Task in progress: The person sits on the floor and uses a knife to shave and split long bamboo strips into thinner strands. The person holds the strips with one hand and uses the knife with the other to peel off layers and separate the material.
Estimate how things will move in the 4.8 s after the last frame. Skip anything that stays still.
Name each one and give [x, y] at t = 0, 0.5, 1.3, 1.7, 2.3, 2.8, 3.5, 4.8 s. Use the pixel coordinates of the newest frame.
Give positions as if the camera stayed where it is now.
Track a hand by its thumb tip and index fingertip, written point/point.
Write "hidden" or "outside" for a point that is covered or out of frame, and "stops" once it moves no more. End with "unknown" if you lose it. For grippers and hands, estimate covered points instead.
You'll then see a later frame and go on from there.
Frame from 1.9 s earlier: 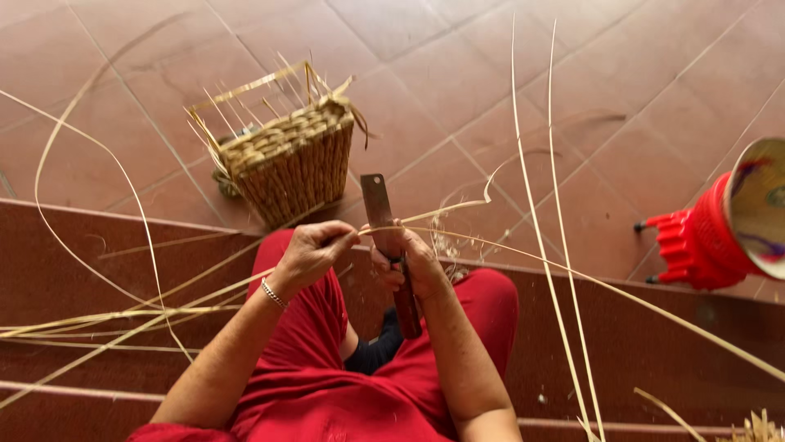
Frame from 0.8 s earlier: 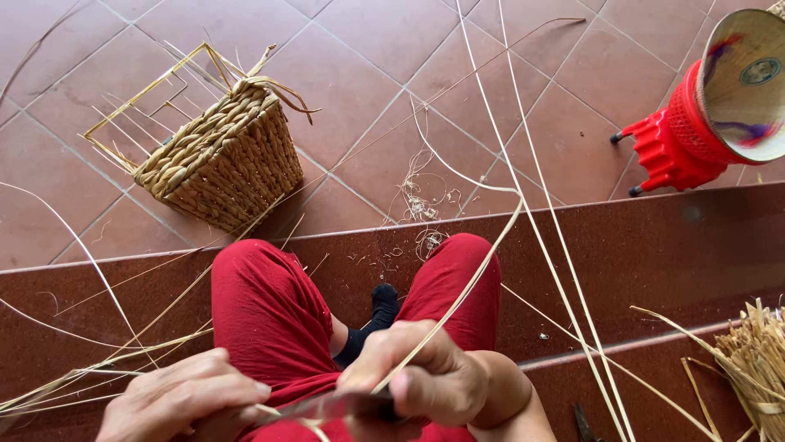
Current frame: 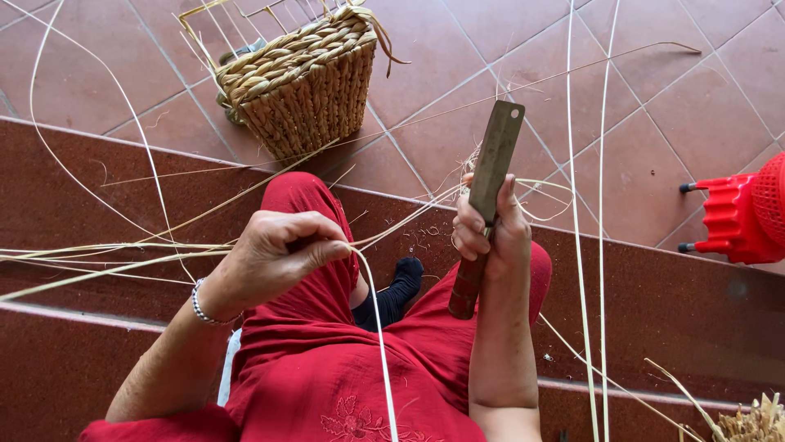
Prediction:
cleaver knife with wooden handle: [486, 203] [484, 186] [398, 229] [419, 208] [432, 204] [416, 223] [470, 221] [420, 193]
long thin bamboo strip: [392, 230] [373, 207] [387, 207] [391, 195] [389, 189] [377, 182] [389, 186] [375, 173]
left hand: [343, 251]/[346, 246] [325, 225]/[326, 224] [367, 208]/[362, 212] [365, 202]/[366, 203] [367, 191]/[371, 191] [357, 186]/[358, 183] [353, 191]/[353, 191] [349, 183]/[356, 184]
right hand: [519, 180]/[470, 178] [511, 160]/[477, 159] [414, 206]/[376, 207] [440, 189]/[396, 192] [451, 171]/[407, 173] [439, 201]/[400, 186] [491, 177]/[483, 173] [435, 160]/[402, 164]

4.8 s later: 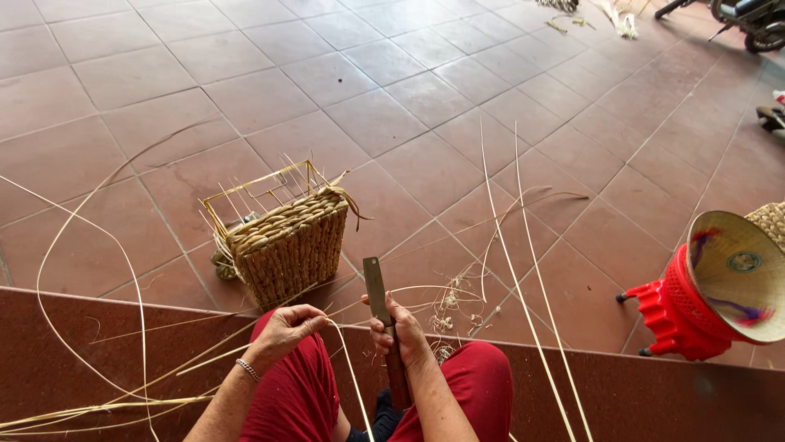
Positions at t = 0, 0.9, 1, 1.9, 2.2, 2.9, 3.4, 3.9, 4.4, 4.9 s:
cleaver knife with wooden handle: [384, 322] [393, 320] [393, 321] [383, 329] [393, 338] [421, 358] [449, 380] [433, 334] [437, 318] [435, 316]
long thin bamboo strip: [343, 309] [341, 314] [341, 315] [362, 303] [373, 319] [417, 397] [393, 435] [364, 382] [356, 363] [351, 358]
left hand: [322, 322]/[328, 322] [315, 321]/[320, 322] [316, 321]/[321, 321] [349, 309]/[351, 308] [362, 323]/[363, 320] [327, 438]/[330, 421] [343, 393]/[342, 379] [347, 384]/[346, 377] [321, 362]/[316, 358] [316, 353]/[312, 352]
right hand: [392, 292]/[365, 299] [398, 288]/[375, 296] [397, 288]/[374, 297] [392, 297]/[359, 303] [407, 304]/[371, 313] outside [471, 379]/[415, 403] [458, 320]/[413, 323] [459, 298]/[422, 301] [451, 290]/[423, 293]

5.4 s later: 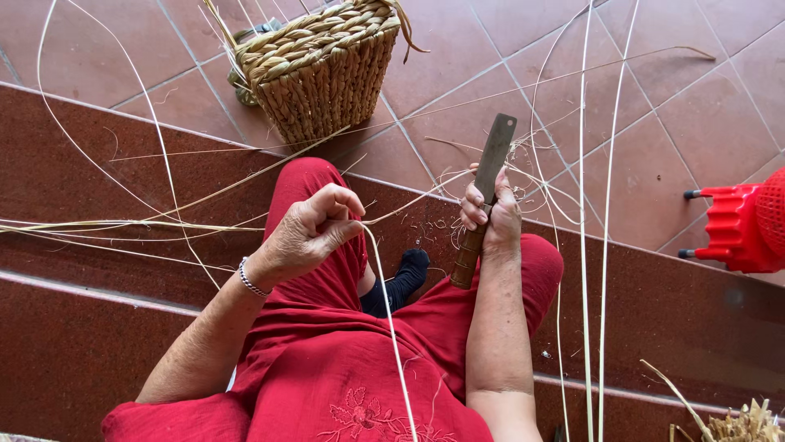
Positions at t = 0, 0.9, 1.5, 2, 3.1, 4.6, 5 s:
cleaver knife with wooden handle: [485, 196] [452, 212] [465, 256] [475, 221] [449, 244] [457, 225] [442, 237]
long thin bamboo strip: [392, 212] [412, 172] [329, 100] [420, 125] [397, 185] [439, 167] [469, 196]
left hand: [359, 229]/[358, 216] [292, 183]/[301, 198] [254, 183]/[263, 186] [243, 249]/[254, 247] [180, 255]/[170, 235] [407, 174]/[411, 169] [422, 210]/[424, 202]
right hand: [508, 171]/[478, 169] [473, 186]/[445, 187] [499, 208]/[471, 186] [485, 211]/[480, 161] [466, 206]/[444, 189] [460, 220]/[460, 174] [446, 231]/[447, 198]

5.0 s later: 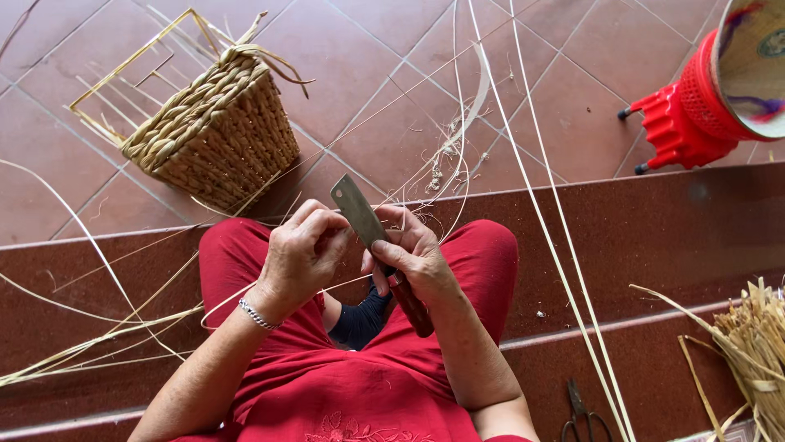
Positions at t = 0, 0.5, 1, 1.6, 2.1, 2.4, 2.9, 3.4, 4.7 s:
cleaver knife with wooden handle: [379, 249] [398, 236] [393, 225] [564, 215] [585, 253] [450, 247] [413, 225] [400, 232] [446, 214]
long thin bamboo strip: [386, 203] [373, 231] [370, 228] [438, 216] [326, 140] [406, 172] [436, 173] [435, 198] [397, 223]
left hand: [346, 233]/[344, 225] [346, 254]/[347, 250] [344, 252]/[345, 246] [318, 249]/[319, 246] [228, 217]/[239, 207] [277, 230]/[285, 221] [335, 223]/[342, 202] [373, 213]/[373, 207] [314, 271]/[315, 261]
right hand: [380, 242]/[371, 211] [398, 229]/[401, 206] [390, 231]/[398, 205] [584, 201]/[594, 195] [614, 216]/[620, 196] [453, 209]/[431, 177] [414, 211]/[409, 171] [399, 216]/[394, 200] [446, 198]/[442, 190]

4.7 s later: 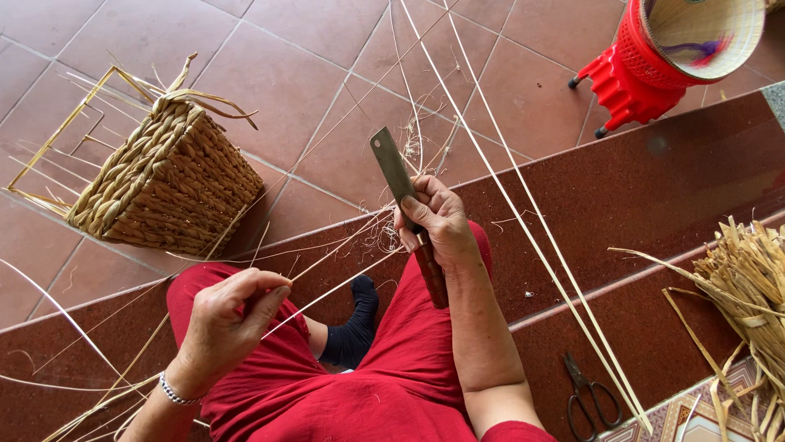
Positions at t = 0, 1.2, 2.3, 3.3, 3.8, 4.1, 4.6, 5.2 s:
cleaver knife with wooden handle: [410, 211] [426, 201] [398, 210] [362, 213] [379, 173] [391, 175] [373, 195] [392, 182]
long thin bamboo strip: [362, 230] [355, 226] [346, 180] [374, 172] [383, 138] [372, 159] [394, 147] [378, 170]
left hand: [286, 292]/[285, 282] [258, 308]/[256, 297] [282, 221]/[294, 216] [325, 213]/[329, 198] [316, 199]/[320, 189] [317, 205]/[325, 191] [340, 203]/[342, 191] [337, 211]/[339, 199]
right hand: [406, 195]/[403, 188] [424, 183]/[420, 177] [399, 184]/[375, 156] [354, 195]/[348, 184] [375, 155]/[375, 147] [386, 162]/[384, 153] [367, 182]/[366, 174] [389, 166]/[388, 162]

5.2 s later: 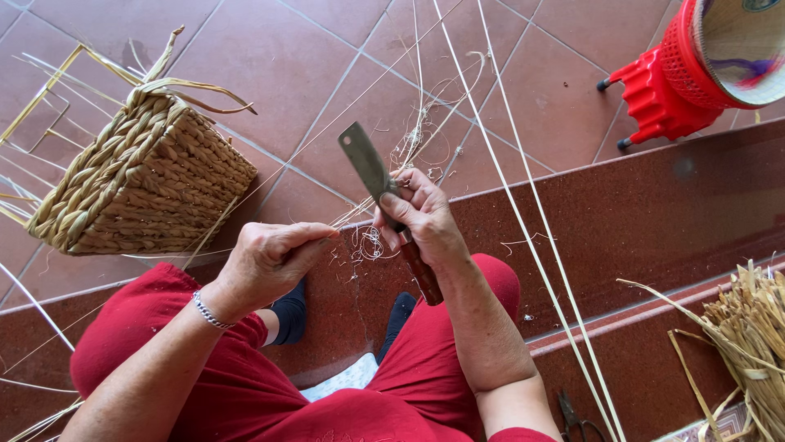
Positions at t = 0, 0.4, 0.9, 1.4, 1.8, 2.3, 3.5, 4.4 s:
cleaver knife with wooden handle: [390, 211] [401, 203] [421, 195] [446, 188] [476, 185] [393, 218] [376, 227] [432, 198]
long thin bamboo strip: [374, 199] [379, 197] [392, 185] [400, 182] [402, 157] [372, 181] [396, 175] [413, 184]
left hand: [329, 247]/[331, 233] [320, 252]/[325, 237] [303, 258]/[309, 244] [288, 262]/[296, 246] [268, 244]/[277, 229] [307, 225]/[318, 215] [331, 242]/[345, 230] [302, 257]/[316, 243]
right hand: [386, 194]/[386, 188] [399, 187]/[400, 180] [420, 176]/[421, 172] [447, 164]/[446, 161] [489, 151]/[477, 134] [392, 200]/[377, 173] [374, 214]/[371, 200] [433, 183]/[433, 173]

